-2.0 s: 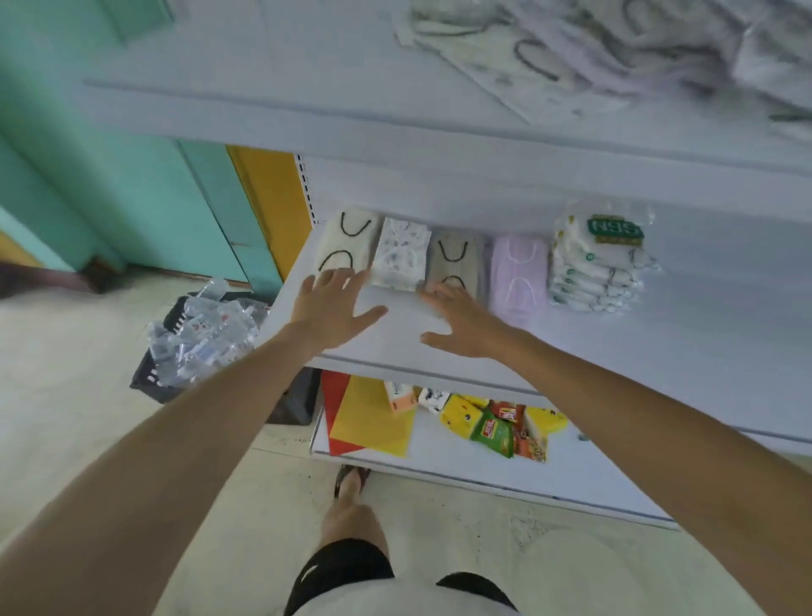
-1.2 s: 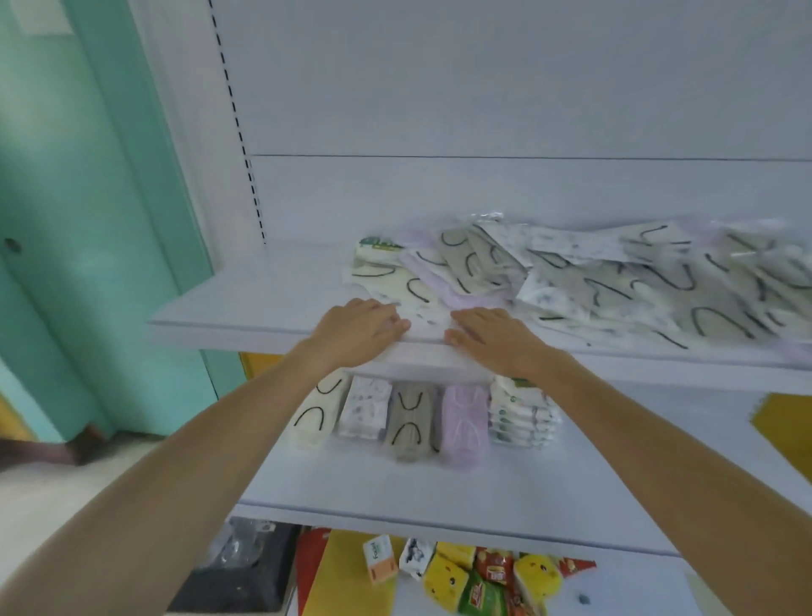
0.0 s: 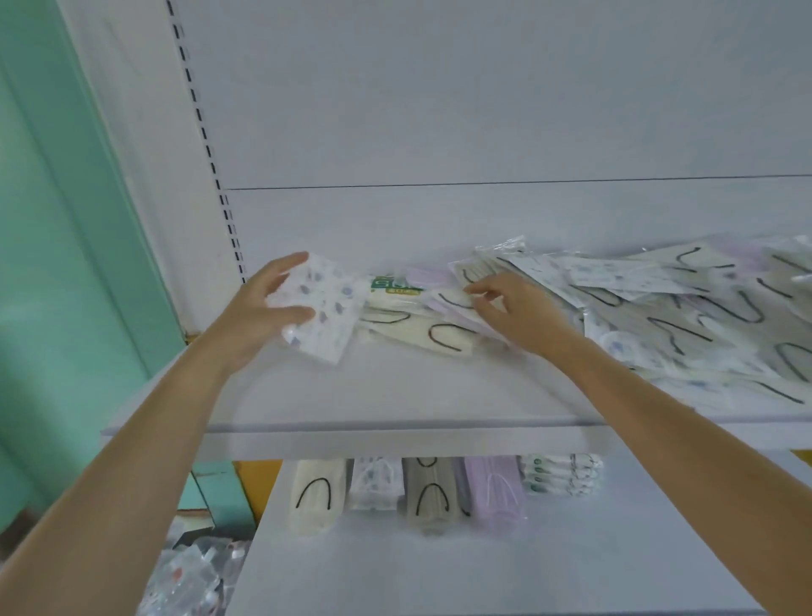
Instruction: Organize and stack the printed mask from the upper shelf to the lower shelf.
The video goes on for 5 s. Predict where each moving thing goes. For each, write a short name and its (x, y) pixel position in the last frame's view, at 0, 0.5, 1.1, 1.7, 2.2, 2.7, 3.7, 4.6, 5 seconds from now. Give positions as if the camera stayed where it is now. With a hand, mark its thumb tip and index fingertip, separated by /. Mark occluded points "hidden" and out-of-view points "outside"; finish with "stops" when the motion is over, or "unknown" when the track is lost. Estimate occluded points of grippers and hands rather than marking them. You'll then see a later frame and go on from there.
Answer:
stack of white printed masks: (322, 306) (522, 264) (515, 281) (500, 271) (522, 274) (519, 277) (526, 266) (513, 272) (512, 268)
left hand: (315, 312)/(315, 253) (507, 278)/(507, 247) (494, 299)/(473, 251) (478, 291)/(472, 261) (501, 300)/(490, 264) (494, 304)/(486, 268) (519, 292)/(496, 277) (483, 305)/(481, 274) (492, 289)/(479, 267)
right hand: (475, 298)/(467, 290) (637, 293)/(635, 286) (550, 299)/(549, 275) (575, 293)/(573, 299) (571, 283)/(557, 273) (580, 300)/(585, 279) (542, 303)/(529, 288) (556, 308)/(548, 286) (611, 260)/(600, 266)

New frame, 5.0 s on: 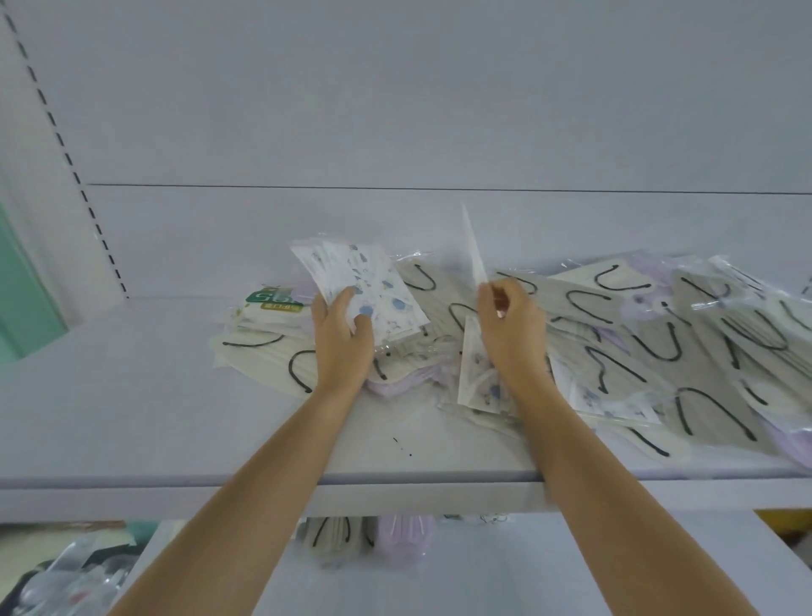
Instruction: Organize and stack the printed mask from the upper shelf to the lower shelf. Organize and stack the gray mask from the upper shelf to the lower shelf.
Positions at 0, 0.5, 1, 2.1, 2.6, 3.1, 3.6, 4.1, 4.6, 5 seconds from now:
stack of white printed masks: (365, 290) (358, 252) (172, 519) (279, 490) (285, 484) (277, 511) stops
left hand: (360, 310)/(353, 284) (343, 293)/(298, 221) (170, 587)/(145, 511) (252, 502)/(257, 478) (273, 502)/(270, 475) (220, 605)/(220, 559) (130, 543)/(157, 493) (382, 402)/(380, 380) (373, 332)/(379, 309) (390, 303)/(378, 282)
right hand: (488, 282)/(481, 287) (397, 280)/(418, 221) (225, 566)/(249, 477) (290, 526)/(300, 494) (288, 531)/(295, 499) outside/(279, 580) outside/(145, 602) (517, 431)/(514, 396) (470, 378)/(465, 345) (476, 321)/(486, 327)

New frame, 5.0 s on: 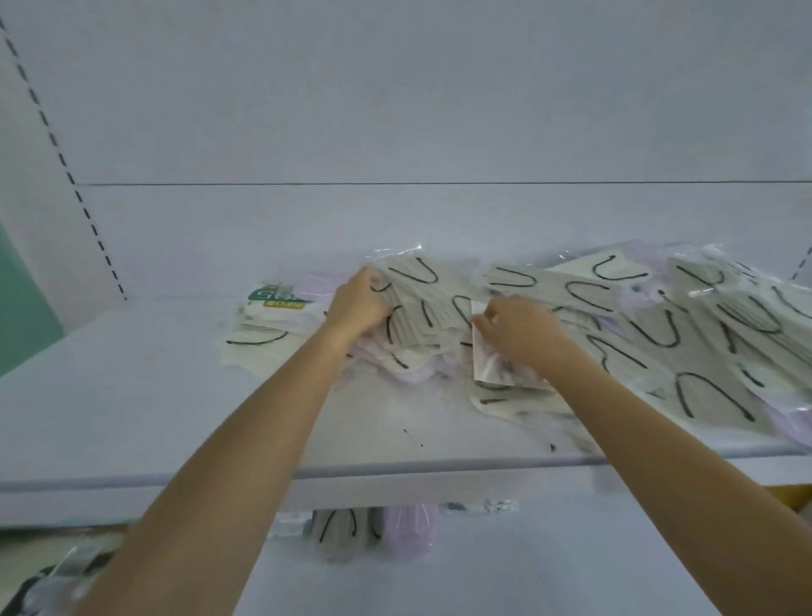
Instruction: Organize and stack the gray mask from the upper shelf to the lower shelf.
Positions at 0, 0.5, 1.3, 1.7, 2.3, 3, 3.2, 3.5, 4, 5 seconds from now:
stack of gray masks: (396, 311) (319, 259) (343, 277) (357, 273) (456, 258) (487, 278) (484, 287) (462, 283) (486, 293) (483, 274)
left hand: (393, 297)/(381, 276) (305, 266)/(293, 240) (328, 292)/(289, 235) (345, 255)/(338, 247) (435, 268)/(436, 231) (498, 265)/(478, 273) (466, 303)/(449, 259) (445, 297)/(445, 261) (462, 264)/(479, 282) (503, 286)/(491, 275)
right hand: (480, 313)/(489, 319) (429, 298)/(436, 294) (404, 323)/(422, 293) (415, 264)/(420, 291) (530, 277)/(539, 249) (514, 299)/(507, 303) (519, 319)/(516, 311) (563, 350)/(583, 353) (539, 309)/(518, 299) (507, 280)/(483, 290)

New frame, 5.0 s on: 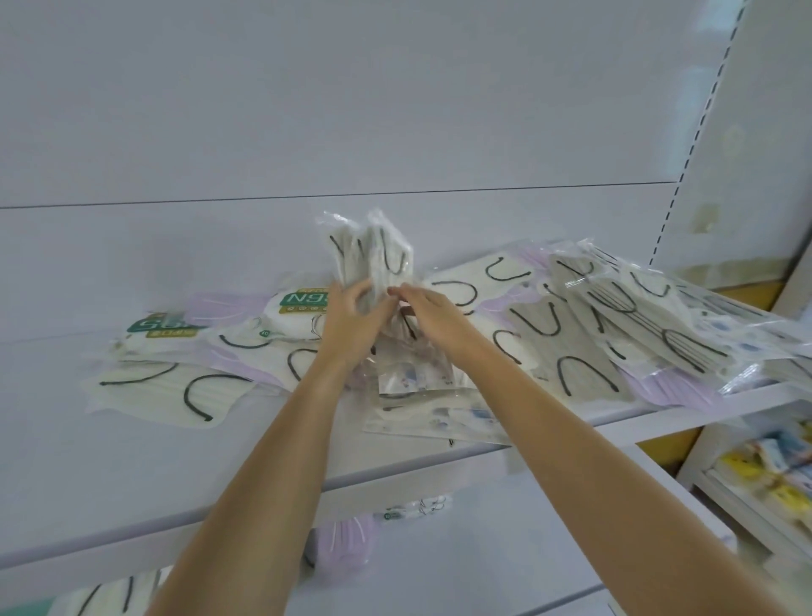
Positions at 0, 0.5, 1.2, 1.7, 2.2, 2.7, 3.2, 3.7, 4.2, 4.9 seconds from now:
stack of gray masks: (378, 282) (437, 293) (462, 286) (564, 310) (571, 298) (476, 327) outside outside (262, 529) (267, 517)
left hand: (398, 292)/(388, 282) (417, 316)/(429, 276) (455, 313)/(459, 276) (561, 331)/(546, 285) (580, 282)/(585, 287) (481, 367)/(450, 313) outside outside (246, 573)/(234, 532) (266, 576)/(257, 540)
right hand: (400, 286)/(382, 298) (525, 346)/(536, 348) (496, 277)/(485, 268) (663, 331)/(657, 333) (603, 281)/(597, 296) (496, 336)/(499, 282) outside/(288, 550) outside/(291, 614) (287, 566)/(292, 516) (287, 549)/(301, 509)

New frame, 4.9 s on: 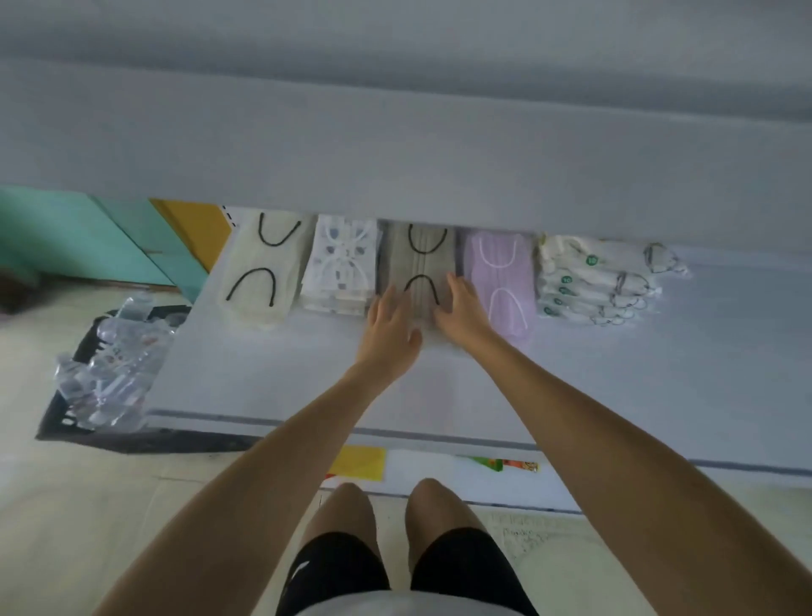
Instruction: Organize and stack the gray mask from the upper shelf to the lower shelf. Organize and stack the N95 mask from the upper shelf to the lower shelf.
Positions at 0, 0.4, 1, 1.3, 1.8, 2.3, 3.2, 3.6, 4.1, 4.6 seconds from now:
stack of gray masks: (420, 267) (446, 298) stops
left hand: (412, 325)/(402, 288) (410, 359)/(386, 321) outside/(478, 464) unknown
right hand: (435, 308)/(452, 273) (445, 353)/(448, 310) outside/(724, 504) unknown

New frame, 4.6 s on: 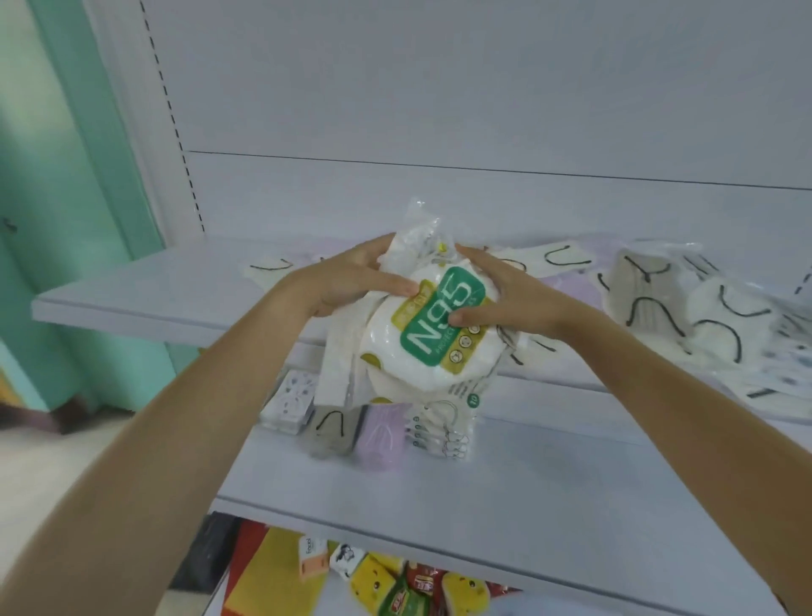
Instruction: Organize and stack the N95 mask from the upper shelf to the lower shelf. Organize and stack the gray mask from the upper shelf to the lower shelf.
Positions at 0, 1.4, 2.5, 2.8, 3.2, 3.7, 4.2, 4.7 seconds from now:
white and green N95 mask packs: (419, 328) (340, 479) (437, 473) stops
gray mask with black loops: (647, 298) (647, 298) (647, 298) (647, 298) (647, 298) (647, 298) (647, 298) (619, 290)
left hand: (420, 293)/(433, 251) (307, 448)/(289, 410) (404, 449)/(404, 433) (385, 461)/(388, 446) (390, 459)/(394, 439) (377, 442)/(392, 426) (498, 321)/(513, 294) (613, 306)/(601, 287)
right hand: (444, 316)/(440, 248) (348, 474)/(389, 446) (448, 489)/(464, 457) (433, 503)/(442, 464) (439, 503)/(442, 464) (402, 474)/(402, 438) (574, 344)/(577, 312) (639, 373)/(625, 347)

